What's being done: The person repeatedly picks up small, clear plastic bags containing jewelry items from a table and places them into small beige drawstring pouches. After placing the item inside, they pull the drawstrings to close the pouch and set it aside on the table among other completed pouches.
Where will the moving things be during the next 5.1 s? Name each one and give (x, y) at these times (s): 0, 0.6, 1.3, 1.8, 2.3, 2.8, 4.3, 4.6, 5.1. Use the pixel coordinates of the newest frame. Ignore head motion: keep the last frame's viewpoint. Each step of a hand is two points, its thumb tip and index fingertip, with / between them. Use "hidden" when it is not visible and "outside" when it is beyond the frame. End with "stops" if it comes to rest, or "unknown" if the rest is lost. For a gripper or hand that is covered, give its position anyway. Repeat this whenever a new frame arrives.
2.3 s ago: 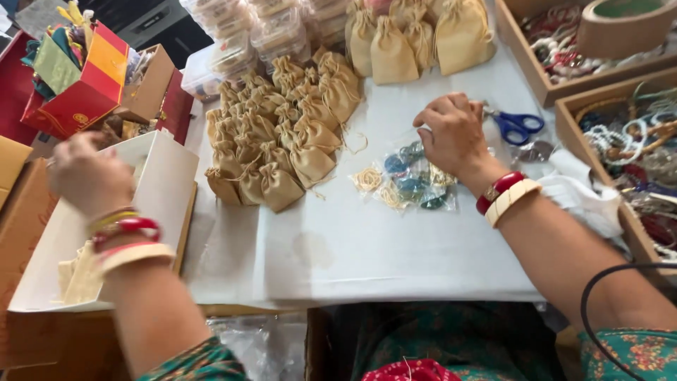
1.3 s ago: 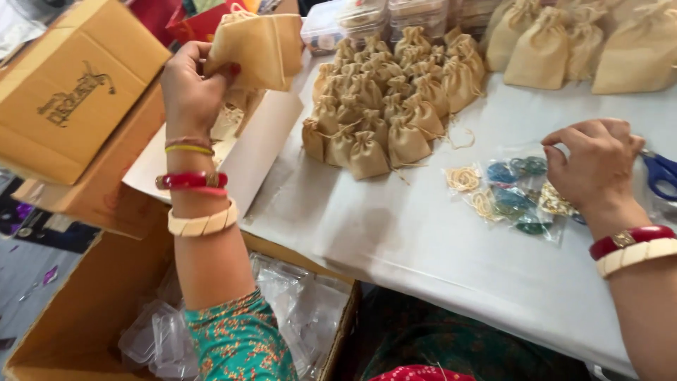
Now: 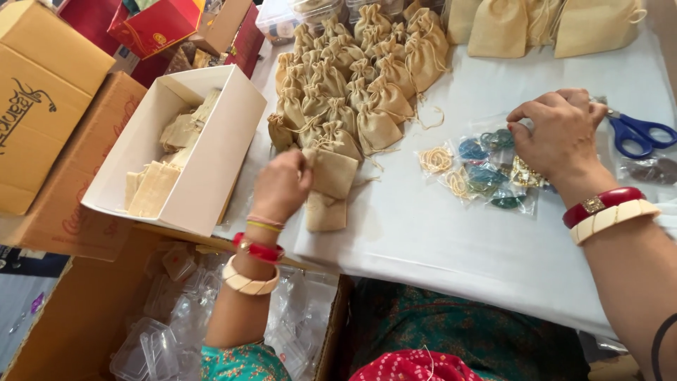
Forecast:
small beige drawstring pouch: (332, 173) (459, 113) (448, 113) (463, 123) (444, 134) (447, 134) (485, 147) (479, 149) (483, 153)
clear bag of cream jewelry: (526, 173) (526, 173) (526, 173) (526, 173) (526, 173) (519, 123) (489, 138) hidden hidden
left hand: (314, 165)/(303, 168) (430, 108)/(437, 93) (466, 139)/(462, 131) (476, 160)/(465, 131) (479, 157)/(469, 103) (482, 160)/(465, 103) (503, 189)/(513, 138) (505, 174)/(507, 125) (495, 169)/(506, 148)
right hand: (513, 126)/(515, 127) (482, 130)/(472, 116) (473, 153)/(471, 119) (510, 130)/(493, 120) (532, 150)/(532, 129) (519, 147)/(542, 121) (516, 130)/(503, 114) (505, 139)/(491, 121) (482, 181)/(478, 152)

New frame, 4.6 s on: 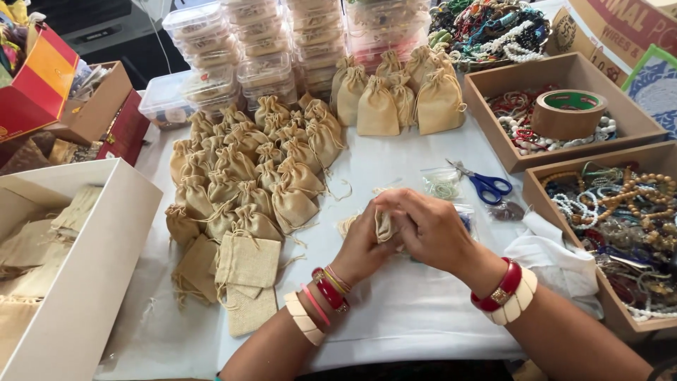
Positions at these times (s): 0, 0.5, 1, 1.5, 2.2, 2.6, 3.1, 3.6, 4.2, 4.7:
small beige drawstring pouch: (384, 224) (387, 227) (379, 224) (372, 191) (377, 198) (344, 165) (331, 152) stops
small beige drawstring pouch: (250, 260) (250, 260) (250, 260) (250, 260) (250, 260) (250, 260) (250, 260) (250, 260) (237, 248) (384, 209)
left hand: (401, 236)/(393, 195) (393, 233)/(396, 213) (367, 202)/(370, 196) (320, 185)/(330, 183) (351, 219)/(342, 178) (254, 192)/(231, 178) (260, 189)/(239, 173) (362, 203)/(356, 184) (345, 204)/(349, 195) (378, 214)/(372, 210)
right hand: (397, 209)/(384, 196) (388, 247)/(379, 223) (396, 212)/(385, 186) (422, 186)/(412, 171) (382, 210)/(371, 190) (341, 160)/(328, 148) (336, 161)/(327, 143) (236, 255)/(219, 248) (241, 238)/(237, 232) (388, 198)/(388, 190)

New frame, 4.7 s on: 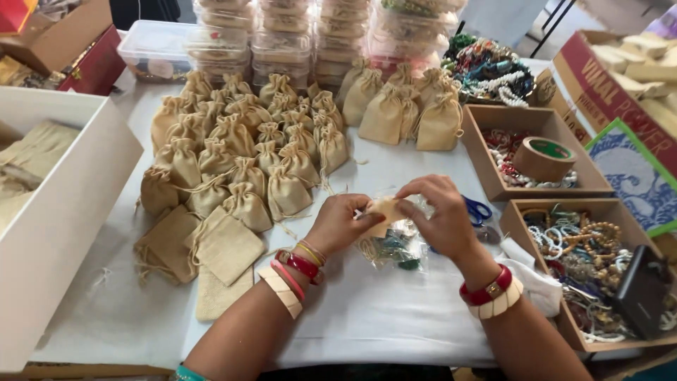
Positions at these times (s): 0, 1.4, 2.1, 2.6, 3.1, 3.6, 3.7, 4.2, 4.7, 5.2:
small beige drawstring pouch: (385, 213) (363, 200) (366, 209) (373, 211) (379, 221) (375, 219) (371, 224) (386, 218) (382, 209) (390, 203)
clear bag of blue jewelry: (376, 221) (376, 221) (386, 197) (397, 208) (389, 212) (379, 216) hidden hidden hidden hidden
left hand: (382, 216)/(374, 212) (379, 214)/(374, 179) (379, 226)/(375, 186) (385, 228)/(382, 190) (395, 243)/(395, 203) (388, 243)/(400, 208) (386, 250)/(403, 211) (397, 242)/(406, 191) (377, 194)/(387, 182) (371, 193)/(369, 194)
right hand: (401, 202)/(404, 194) (407, 217)/(393, 204) (405, 204)/(401, 192) (419, 200)/(410, 194) (405, 214)/(404, 211) (397, 238)/(394, 216) (392, 250)/(390, 226) (391, 232)/(386, 222) (402, 214)/(408, 184) (421, 189)/(415, 181)

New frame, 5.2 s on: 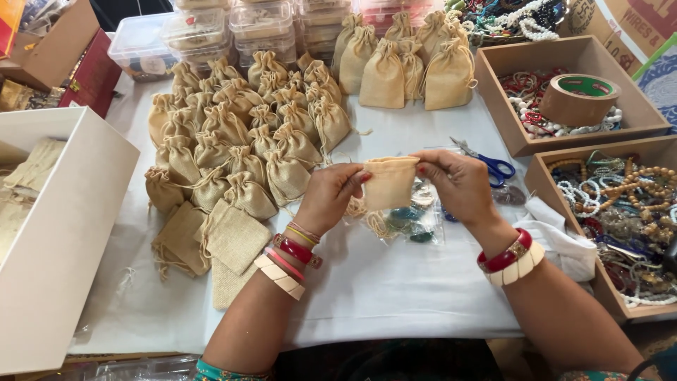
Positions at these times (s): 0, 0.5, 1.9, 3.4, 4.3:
small beige drawstring pouch: (388, 182) (386, 176) (322, 150) stops
small beige drawstring pouch: (237, 239) (237, 239) (237, 239) (327, 154) (377, 178)
left hand: (366, 174)/(366, 174) (357, 186)/(350, 168) (239, 124)/(242, 131) (383, 186)/(382, 163) (370, 179)/(367, 177)
right hand: (421, 164)/(414, 155) (426, 162)/(420, 162) (343, 140)/(340, 125) (352, 160)/(348, 152) (400, 188)/(395, 177)

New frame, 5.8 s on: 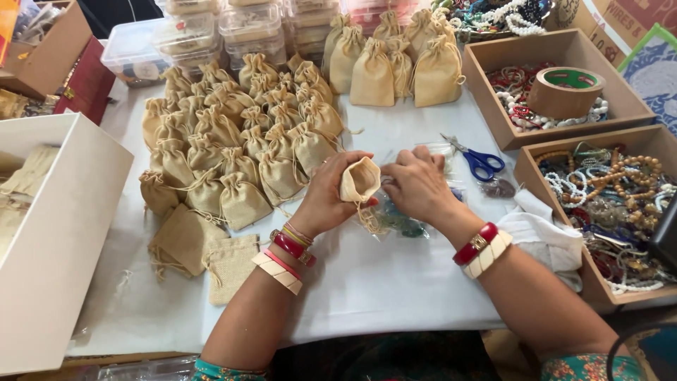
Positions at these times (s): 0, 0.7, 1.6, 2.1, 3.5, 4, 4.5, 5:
small beige drawstring pouch: (360, 181) (363, 197) (373, 203) (374, 208) (370, 197) (373, 191) (387, 170) (383, 187)
left hand: (378, 202)/(369, 156) (383, 220)/(382, 181) (394, 231)/(392, 190) (394, 239)/(401, 193) (377, 197)/(386, 169) (364, 177)/(376, 160) (334, 158)/(337, 165) (376, 190)/(361, 150)
right hand: (387, 183)/(382, 167) (392, 189)/(396, 192) (390, 199)/(396, 197) (386, 211)/(386, 206) (386, 203)/(380, 185) (401, 185)/(392, 183) (429, 148)/(419, 157) (426, 151)/(410, 160)

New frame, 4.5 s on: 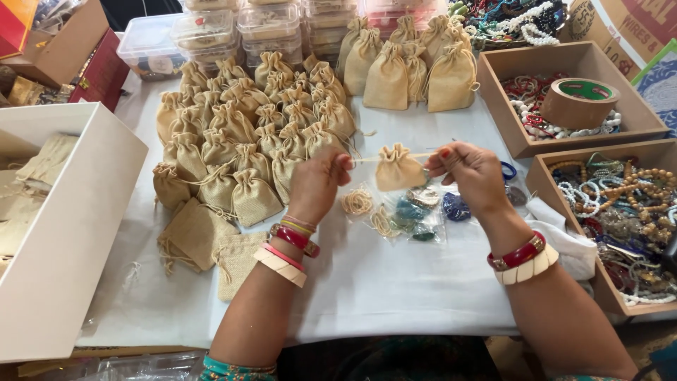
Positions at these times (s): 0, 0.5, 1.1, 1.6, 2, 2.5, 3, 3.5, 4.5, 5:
small beige drawstring pouch: (400, 169) (396, 186) (324, 153) (328, 174) (318, 172) stops
small tan drawstring pouch: (197, 234) (197, 234) (197, 234) (197, 234) (189, 228) (182, 222) (164, 228) (384, 167) (382, 170) (376, 169)
left hand: (347, 156)/(348, 163) (387, 190)/(374, 149) (306, 137)/(298, 132) (311, 165)/(297, 154) (223, 155)/(207, 152) (187, 244)/(172, 234) (152, 236)/(125, 234) (363, 166)/(359, 133) (400, 196)/(390, 150) (391, 195)/(381, 146)
right hand: (442, 150)/(431, 158) (439, 152)/(423, 161) (430, 153)/(416, 153) (419, 165)/(409, 158) (423, 158)/(420, 152) (408, 163)/(407, 156) (401, 169)/(403, 163) (412, 174)/(414, 157) (414, 180)/(406, 162) (425, 190)/(419, 168)

